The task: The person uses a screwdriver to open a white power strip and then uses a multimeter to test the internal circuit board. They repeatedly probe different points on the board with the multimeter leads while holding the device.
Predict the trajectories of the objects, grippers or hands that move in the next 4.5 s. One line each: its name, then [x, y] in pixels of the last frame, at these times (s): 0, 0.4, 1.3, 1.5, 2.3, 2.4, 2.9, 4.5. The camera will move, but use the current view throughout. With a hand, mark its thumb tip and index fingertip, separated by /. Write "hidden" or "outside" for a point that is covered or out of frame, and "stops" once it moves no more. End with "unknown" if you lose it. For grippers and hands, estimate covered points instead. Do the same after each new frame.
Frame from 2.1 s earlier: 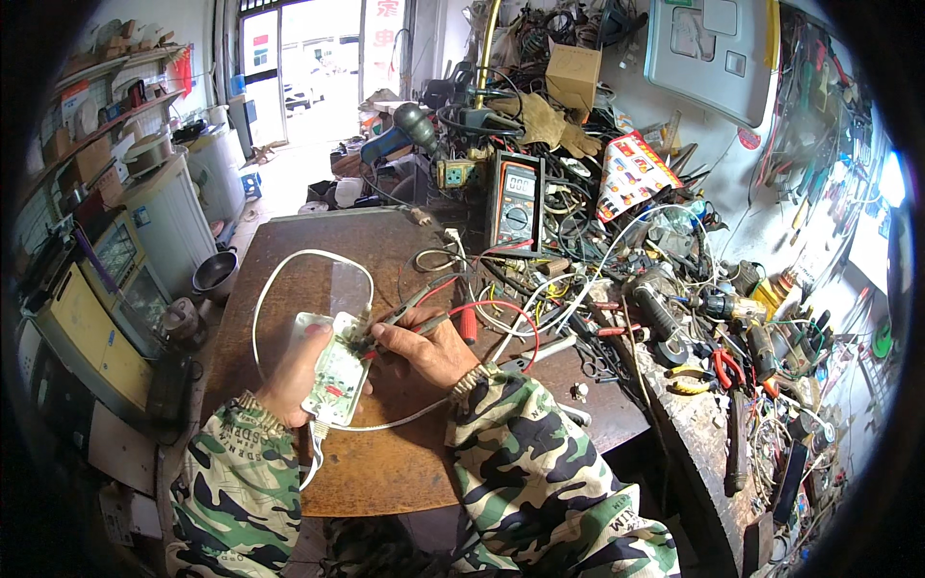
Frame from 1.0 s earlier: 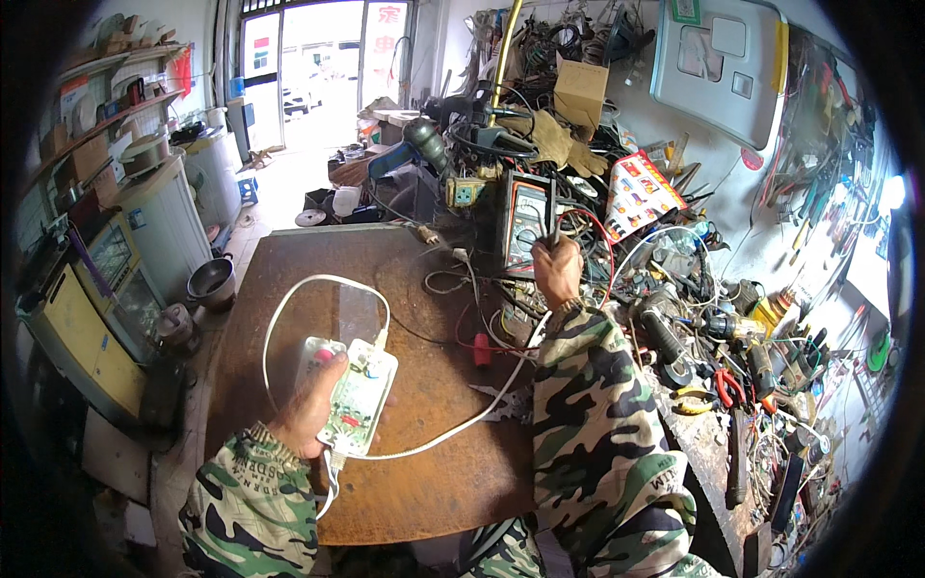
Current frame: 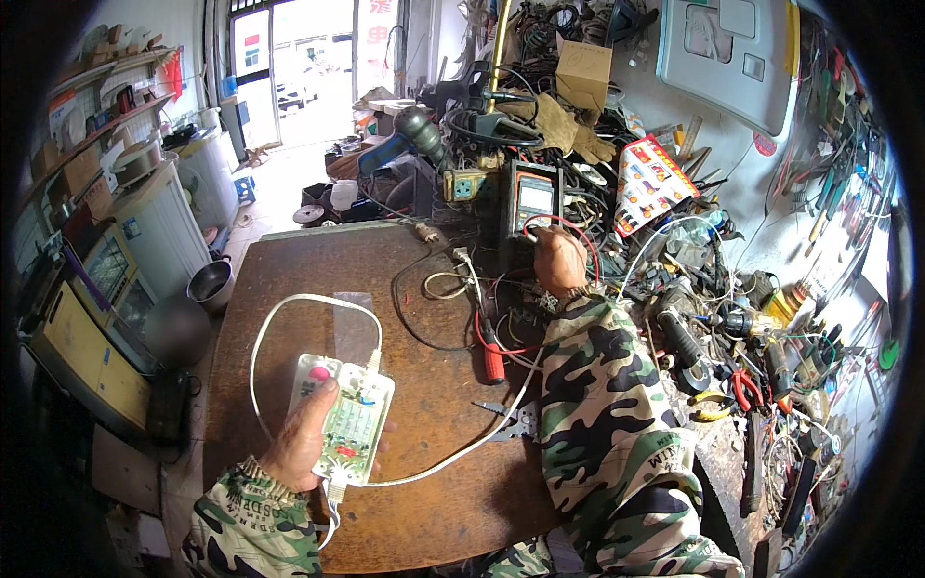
opened white power strip with circuit board: [353, 425] [351, 425] [359, 419] [351, 417] [356, 423] [357, 424] [354, 423] [338, 401]
red and black multimeter probes: [538, 240] [531, 248] [562, 274] [464, 313] [540, 229] [542, 231] [538, 232] [414, 390]
left hand: [329, 377]/[377, 395] [329, 376]/[376, 396] [324, 372]/[374, 391] [325, 368]/[376, 385] [334, 378]/[381, 394] [334, 379]/[381, 396] [331, 376]/[379, 392] [308, 357]/[354, 369]
right hand: [542, 245]/[536, 234] [530, 253]/[533, 243] [554, 223]/[536, 248] [448, 302]/[453, 334] [537, 240]/[542, 232] [536, 239]/[542, 236] [537, 238]/[541, 240] [400, 406]/[403, 391]

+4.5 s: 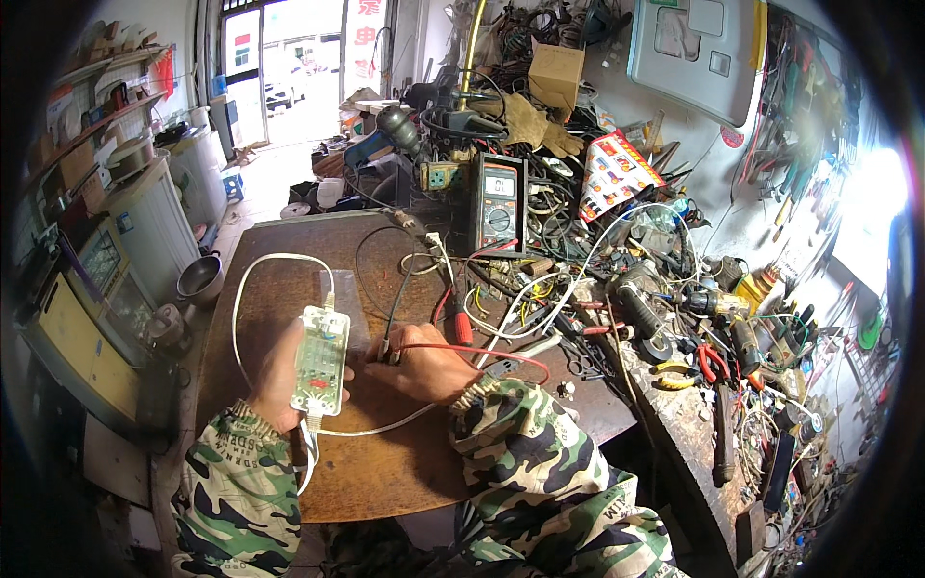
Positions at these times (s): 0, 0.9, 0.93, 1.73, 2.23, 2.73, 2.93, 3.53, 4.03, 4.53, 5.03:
red and black multimeter probes: [389, 353] [393, 347] [393, 347] [519, 211] stops
right hand: [377, 367]/[379, 355] [375, 362]/[390, 356] [375, 361]/[391, 356] [501, 216]/[522, 226] [494, 219]/[515, 227] [502, 228]/[510, 212] [500, 228]/[510, 214] [499, 228]/[511, 211] [498, 228]/[512, 211] [499, 224]/[512, 216] [500, 220]/[516, 223]

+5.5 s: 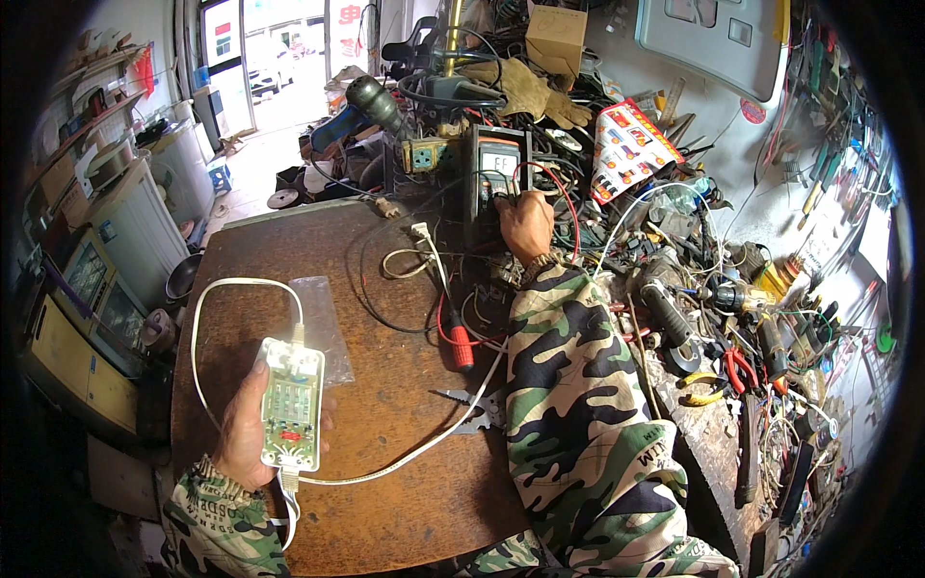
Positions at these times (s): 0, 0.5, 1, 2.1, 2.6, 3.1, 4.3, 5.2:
red and black multimeter probes: [513, 194] [515, 193] [511, 191] [502, 199] [501, 209] [494, 212] [513, 192] [516, 186]
right hand: [496, 202]/[518, 214] [496, 202]/[518, 209] [500, 210]/[515, 200] [507, 211]/[498, 189] [507, 209]/[497, 201] [503, 210]/[498, 201] [496, 202]/[516, 214] [505, 191]/[514, 210]

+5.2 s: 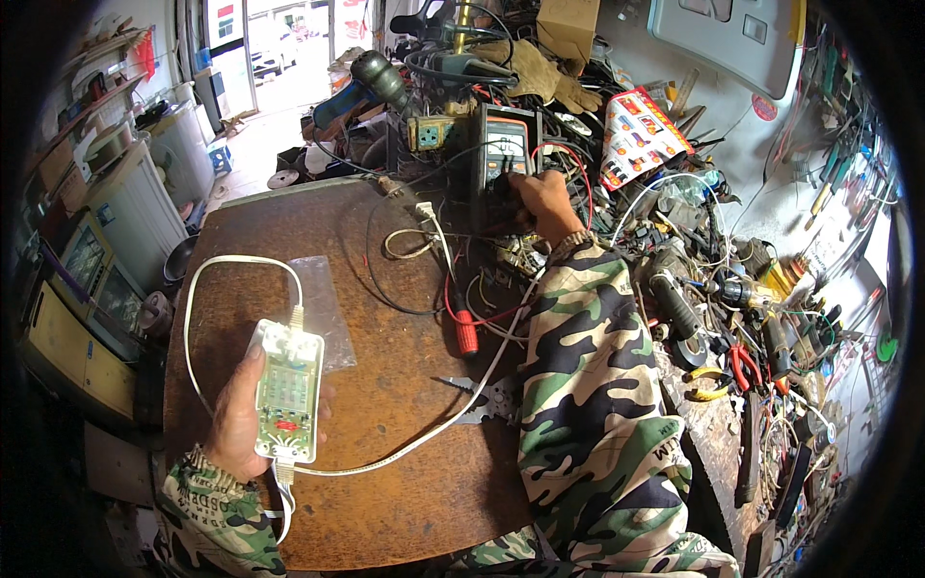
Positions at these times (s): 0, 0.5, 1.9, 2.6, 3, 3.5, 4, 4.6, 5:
opened white power strip with circuit board: [289, 392] [290, 393] [309, 373] [320, 402] [328, 406] [331, 413] [331, 414] [332, 414] [339, 412]
red and black multimeter probes: [530, 171] [581, 81] [432, 333] [414, 341] [409, 352] [397, 363] [394, 369] [399, 371] [408, 371]
left hand: [255, 340]/[312, 354] [254, 339]/[311, 357] [267, 325]/[330, 333] [298, 353]/[351, 372] [313, 359]/[357, 375] [318, 369]/[356, 378] [322, 374]/[357, 377] stops
right hand: [518, 175]/[526, 195] [545, 84]/[541, 105] [394, 356]/[404, 358] [379, 359]/[378, 357] [370, 386]/[367, 366] [361, 378]/[354, 365] stops

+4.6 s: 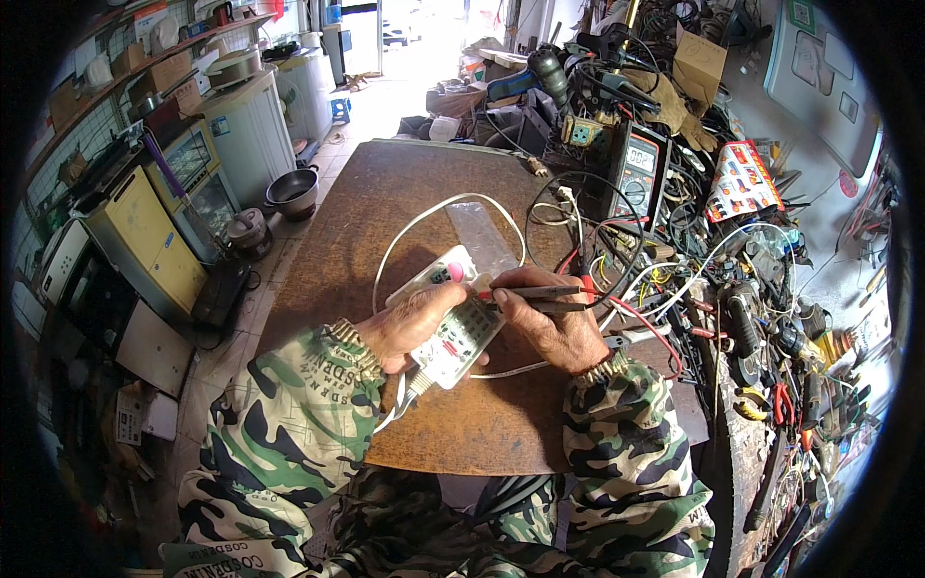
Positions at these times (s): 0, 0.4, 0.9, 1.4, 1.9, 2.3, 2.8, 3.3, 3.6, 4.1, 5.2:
opened white power strip with circuit board: [457, 329] [464, 329] [450, 308] [433, 275] [428, 276] [436, 276] [429, 278] [447, 280] [431, 283] [449, 272] [445, 268]
red and black multimeter probes: [539, 298] [546, 299] [571, 268] [571, 249] [555, 269] [546, 277] [533, 290] [553, 287] [539, 286] [561, 260] [537, 285]
left hand: [467, 292]/[489, 303] [471, 292]/[491, 303] [449, 261]/[487, 286] [409, 225]/[465, 244] [412, 226]/[465, 246] [413, 226]/[466, 246] [414, 228]/[463, 245] [422, 233]/[472, 248] [417, 235]/[468, 251] [421, 224]/[472, 244] [403, 229]/[457, 232]
right hand: [503, 299]/[501, 290] [507, 299]/[504, 291] [567, 246]/[538, 250] [583, 224]/[552, 254] [545, 252]/[544, 268] [523, 283]/[537, 285] [510, 313]/[515, 299] [523, 302]/[524, 297] [518, 307]/[523, 293] [540, 256]/[529, 270] [512, 276]/[496, 277]

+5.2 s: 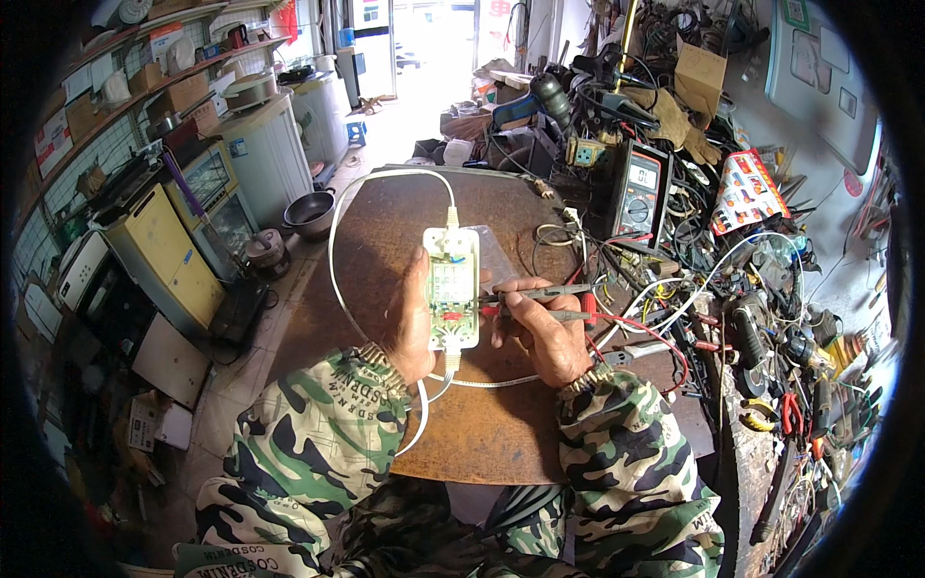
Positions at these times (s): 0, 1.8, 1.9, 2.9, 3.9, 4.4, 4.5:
opened white power strip with circuit board: [451, 288] [427, 293] [435, 289] [451, 289] stops
red and black multimeter probes: [538, 302] [516, 305] [523, 300] [537, 304] stops
left hand: [411, 251]/[463, 253] [391, 253]/[446, 262] [399, 253]/[454, 263] [413, 250]/[466, 257] stops
right hand: [513, 294]/[499, 295] [487, 301]/[473, 303] [495, 301]/[482, 301] [511, 296]/[498, 296] stops

